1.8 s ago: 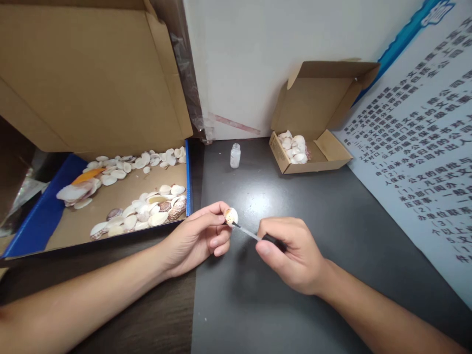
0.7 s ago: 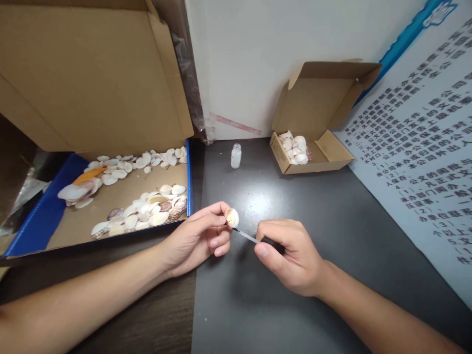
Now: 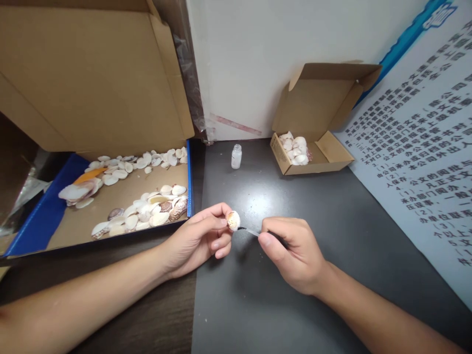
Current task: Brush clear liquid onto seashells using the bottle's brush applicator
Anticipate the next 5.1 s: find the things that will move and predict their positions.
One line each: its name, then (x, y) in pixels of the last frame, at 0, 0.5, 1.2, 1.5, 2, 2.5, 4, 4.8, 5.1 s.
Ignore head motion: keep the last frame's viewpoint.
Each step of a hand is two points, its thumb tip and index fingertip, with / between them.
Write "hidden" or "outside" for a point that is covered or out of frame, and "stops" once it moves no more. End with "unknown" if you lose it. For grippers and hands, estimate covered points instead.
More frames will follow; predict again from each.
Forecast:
right hand: (255, 235)/(284, 256) (255, 235)/(271, 258) (256, 235)/(270, 258) (256, 237)/(269, 260) (256, 231)/(280, 253) (252, 234)/(274, 254) (251, 235)/(270, 254) (251, 234)/(274, 254) (251, 233)/(275, 253)

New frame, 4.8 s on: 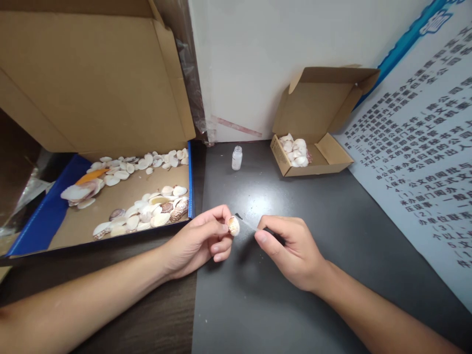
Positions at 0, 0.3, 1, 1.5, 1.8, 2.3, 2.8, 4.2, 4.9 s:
small cream seashell: (234, 226) (234, 226) (233, 228) (234, 228) (233, 229) (235, 230) (236, 237) stops
black-capped brush applicator: (257, 231) (257, 231) (257, 234) (256, 231) (255, 237) (256, 237) (262, 243) (266, 255) (262, 255)
left hand: (234, 229)/(228, 228) (234, 227)/(229, 228) (234, 225)/(230, 227) (233, 226)/(230, 227) (234, 227)/(229, 227) (236, 229)/(230, 227) (237, 236)/(231, 234) (237, 237)/(230, 236) (238, 240)/(231, 237)
right hand: (252, 234)/(275, 254) (252, 234)/(275, 254) (252, 238)/(273, 257) (252, 233)/(273, 253) (251, 240)/(275, 258) (249, 243)/(274, 259) (258, 251)/(278, 260) (259, 262)/(282, 272) (258, 266)/(277, 274)

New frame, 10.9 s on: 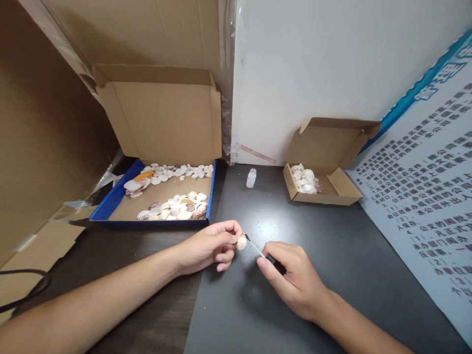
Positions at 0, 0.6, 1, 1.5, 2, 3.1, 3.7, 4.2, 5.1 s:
left hand: (242, 240)/(236, 240) (242, 243)/(237, 240) (242, 243)/(236, 241) (245, 246)/(237, 242) (248, 246)/(238, 245) (245, 249)/(238, 246) (250, 246)/(240, 246) stops
right hand: (256, 258)/(274, 276) (255, 263)/(274, 278) (257, 259)/(275, 277) (256, 260)/(276, 276) (255, 267)/(276, 278) (256, 267)/(278, 279) (254, 277)/(274, 284) (257, 273)/(273, 277) (261, 267)/(281, 277)

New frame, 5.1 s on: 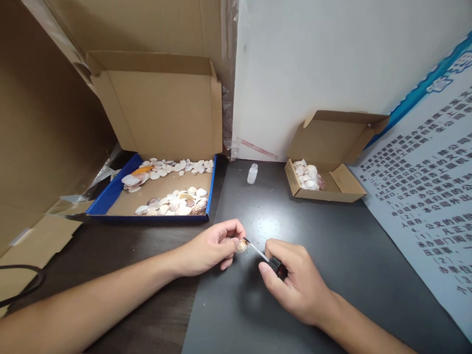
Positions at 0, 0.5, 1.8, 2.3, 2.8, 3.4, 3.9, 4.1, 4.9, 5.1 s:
small cream seashell: (241, 246) (243, 245) (244, 243) (244, 244) (243, 244) (243, 243) (243, 241) (242, 240) (242, 236) (243, 235)
right hand: (262, 265)/(283, 274) (265, 259)/(288, 274) (263, 265)/(284, 277) (258, 263)/(280, 276) (260, 256)/(283, 271) (255, 265)/(279, 277) (258, 256)/(282, 271) (256, 265)/(277, 277) (259, 255)/(281, 272) (254, 264)/(274, 277)

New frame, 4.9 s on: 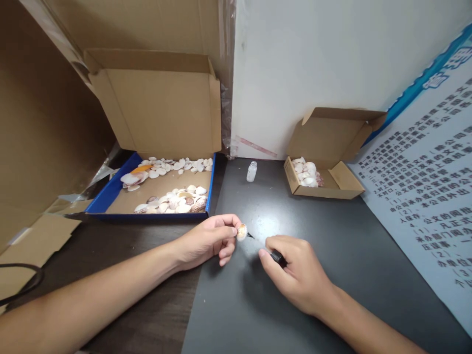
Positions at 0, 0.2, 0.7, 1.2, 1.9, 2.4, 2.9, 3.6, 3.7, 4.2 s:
black-capped brush applicator: (268, 251) (262, 255) (260, 255) (261, 256) (262, 254) (268, 252) (268, 250) (264, 253) (265, 251) (268, 250)
right hand: (259, 251)/(281, 267) (254, 259)/(274, 272) (252, 262)/(271, 274) (253, 263)/(273, 275) (256, 257)/(279, 272) (259, 254)/(283, 271) (259, 250)/(281, 268) (257, 257)/(277, 270) (258, 256)/(274, 269) (260, 250)/(283, 266)

